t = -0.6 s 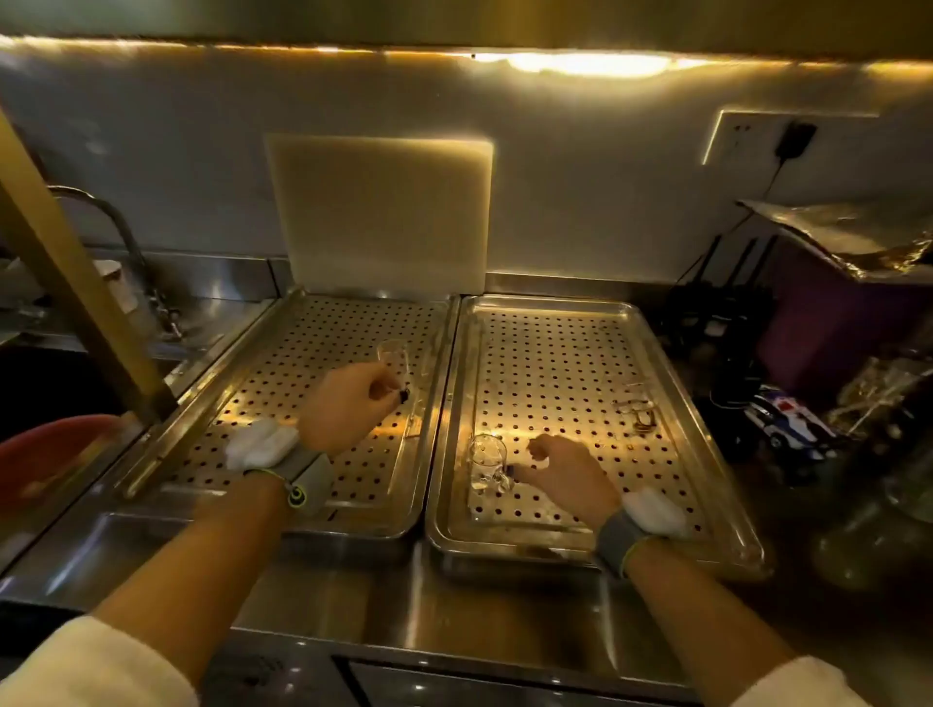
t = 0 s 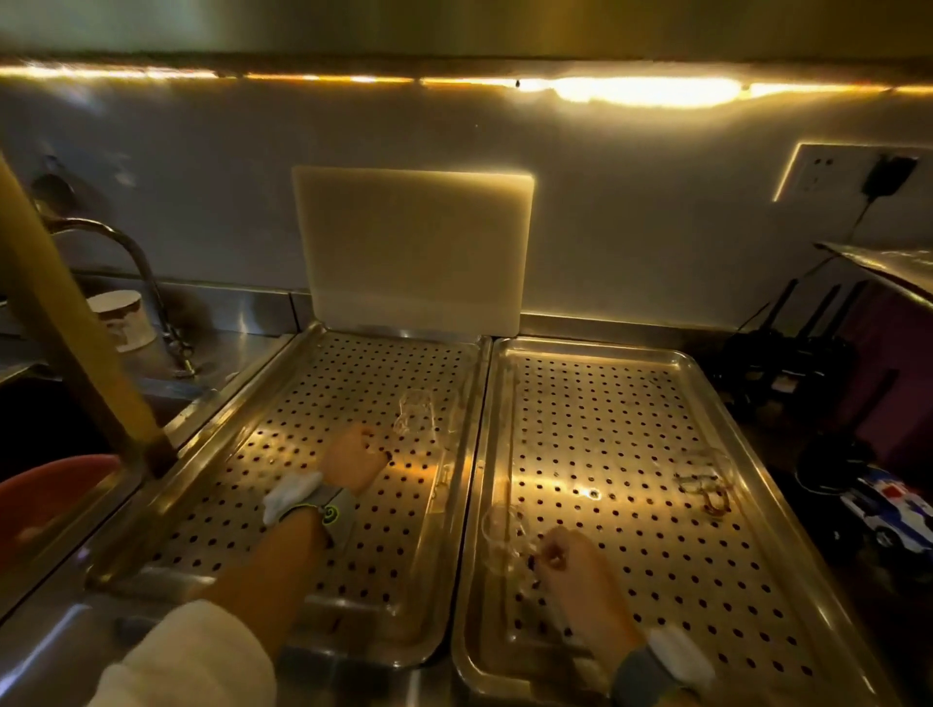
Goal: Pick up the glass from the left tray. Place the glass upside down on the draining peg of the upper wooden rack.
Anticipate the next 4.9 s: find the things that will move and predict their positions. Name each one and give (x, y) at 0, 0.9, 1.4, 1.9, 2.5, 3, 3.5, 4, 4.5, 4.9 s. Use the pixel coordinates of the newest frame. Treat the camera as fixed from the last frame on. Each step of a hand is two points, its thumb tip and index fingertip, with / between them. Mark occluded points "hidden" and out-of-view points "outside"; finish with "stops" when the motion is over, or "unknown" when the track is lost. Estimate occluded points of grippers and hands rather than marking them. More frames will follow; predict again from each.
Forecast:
straight-sided clear glass cup: (417, 417) (414, 420) (444, 440) (578, 313) outside outside outside outside outside outside
faceted clear glass cup: (506, 539) (489, 451) (534, 437) (767, 348) outside outside outside outside outside outside
left hand: (389, 451)/(372, 433) (402, 410)/(405, 420) (401, 430)/(413, 440) (490, 227)/(517, 281) outside outside outside outside outside outside
right hand: (535, 553)/(529, 559) (509, 472)/(508, 473) (551, 450)/(563, 462) (839, 329)/(915, 395) outside outside outside outside outside outside

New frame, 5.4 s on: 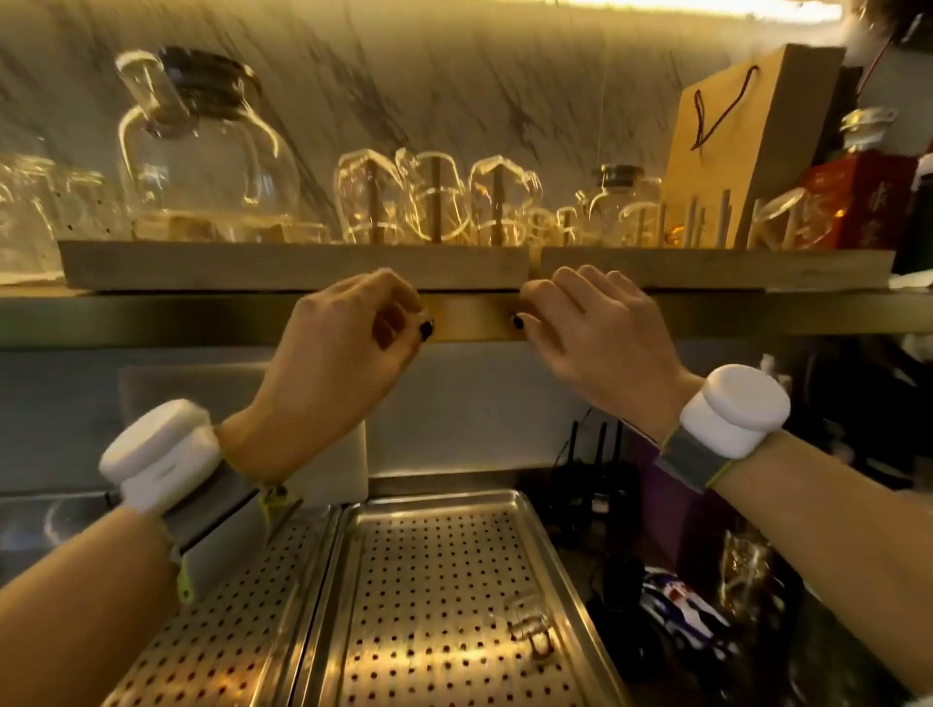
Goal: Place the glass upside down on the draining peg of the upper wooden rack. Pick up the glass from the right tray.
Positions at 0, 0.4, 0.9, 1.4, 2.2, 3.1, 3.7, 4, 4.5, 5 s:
clear glass cup with amber handle: (528, 620) (528, 620) (528, 620) (528, 620) (486, 570) (639, 267) (792, 224) (799, 191) (811, 113) (720, 210)
left hand: (430, 324)/(428, 306) (423, 609)/(420, 583) outside/(435, 689) outside/(435, 683) (432, 667)/(439, 649) (596, 224)/(608, 194) (699, 250)/(688, 196) (699, 255)/(682, 200) (694, 261)/(678, 209) (690, 262)/(681, 209)
right hand: (524, 308)/(530, 299) (533, 551)/(537, 544) (541, 666)/(540, 648) (530, 635)/(535, 624) (514, 577)/(514, 583) (719, 250)/(707, 258) (860, 210)/(853, 217) (865, 185)/(863, 190) (845, 116)/(837, 108) (761, 214)/(746, 187)

